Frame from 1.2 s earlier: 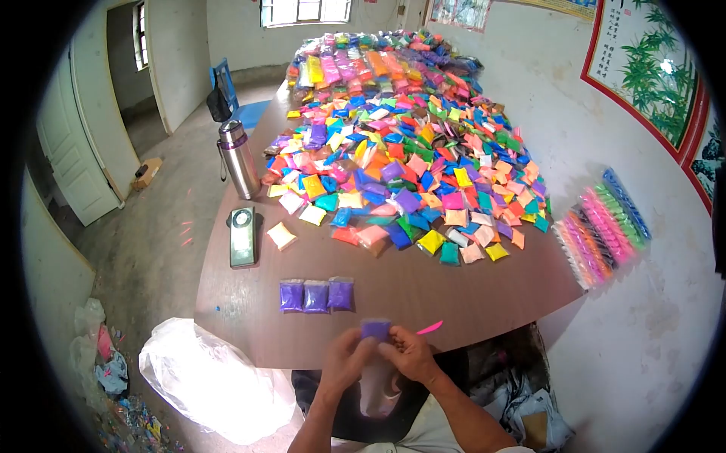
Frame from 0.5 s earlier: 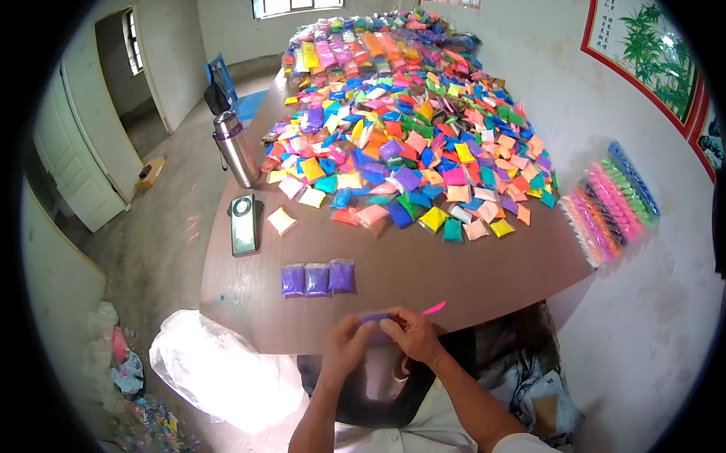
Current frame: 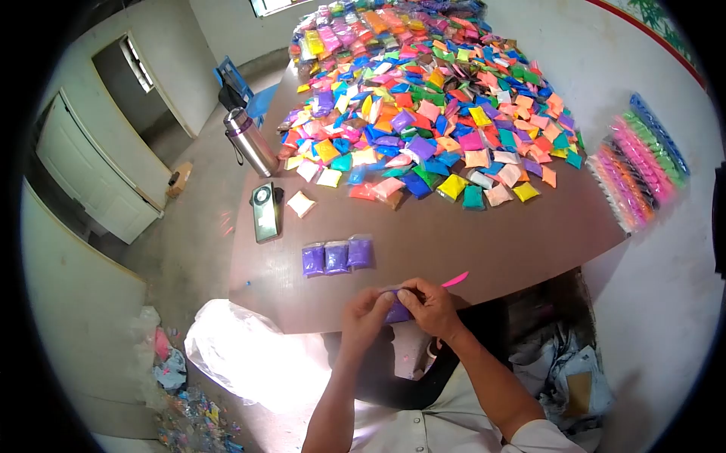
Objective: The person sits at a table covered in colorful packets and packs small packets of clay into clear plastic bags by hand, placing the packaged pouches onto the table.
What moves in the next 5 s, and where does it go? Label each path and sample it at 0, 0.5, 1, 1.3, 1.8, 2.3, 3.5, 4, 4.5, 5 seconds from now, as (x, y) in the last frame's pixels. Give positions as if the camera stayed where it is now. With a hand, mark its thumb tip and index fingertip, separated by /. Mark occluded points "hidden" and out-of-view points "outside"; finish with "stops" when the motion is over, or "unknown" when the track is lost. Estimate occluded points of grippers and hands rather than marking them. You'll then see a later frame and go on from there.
purple clay packet in clear plastic pouch: (395, 307) (398, 310) (402, 298) (400, 294) (404, 302) (397, 304) (404, 298) (430, 311) (446, 340) (496, 351)
left hand: (388, 296)/(391, 294) (389, 291)/(393, 295) (396, 294)/(401, 298) (400, 298)/(400, 289) (412, 304)/(413, 292) (394, 293)/(395, 292) (394, 281)/(395, 292) (424, 303)/(427, 300) (448, 348)/(451, 343) (501, 363)/(494, 357)
right hand: (400, 296)/(399, 289) (405, 290)/(404, 286) (409, 285)/(409, 280) (410, 287)/(408, 281) (415, 289)/(409, 285) (405, 286)/(403, 281) (417, 281)/(416, 283) (446, 295)/(444, 293) (458, 343)/(453, 340) (505, 352)/(497, 350)

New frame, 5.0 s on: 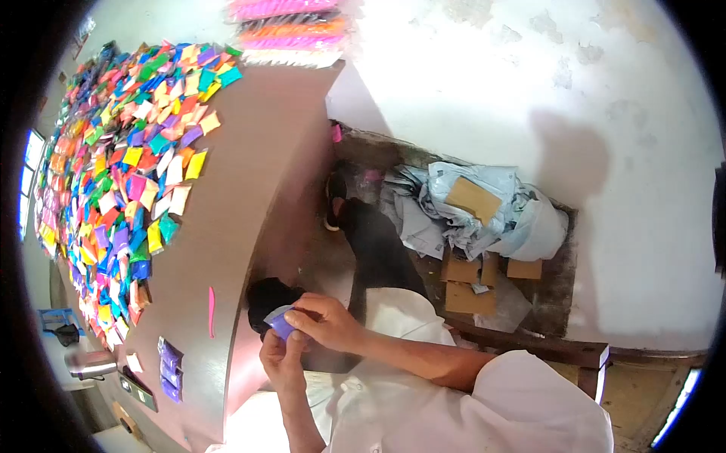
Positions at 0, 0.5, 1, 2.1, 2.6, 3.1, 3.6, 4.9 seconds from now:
purple clay packet in clear plastic pouch: (284, 324) (291, 316) (300, 310) (297, 327) (303, 332) (307, 335) (303, 323) (302, 328)
left hand: (296, 329)/(295, 324) (311, 318)/(305, 310) (313, 316)/(312, 311) (290, 326)/(294, 325) (291, 327)/(295, 326) (298, 329)/(302, 331) (305, 332)/(307, 334) (299, 332)/(300, 327)
right hand: (289, 318)/(290, 317) (297, 309)/(293, 309) (306, 301)/(302, 304) (298, 324)/(295, 319) (303, 323)/(303, 321) (304, 316)/(306, 322) (303, 306)/(303, 306) (304, 327)/(302, 325)

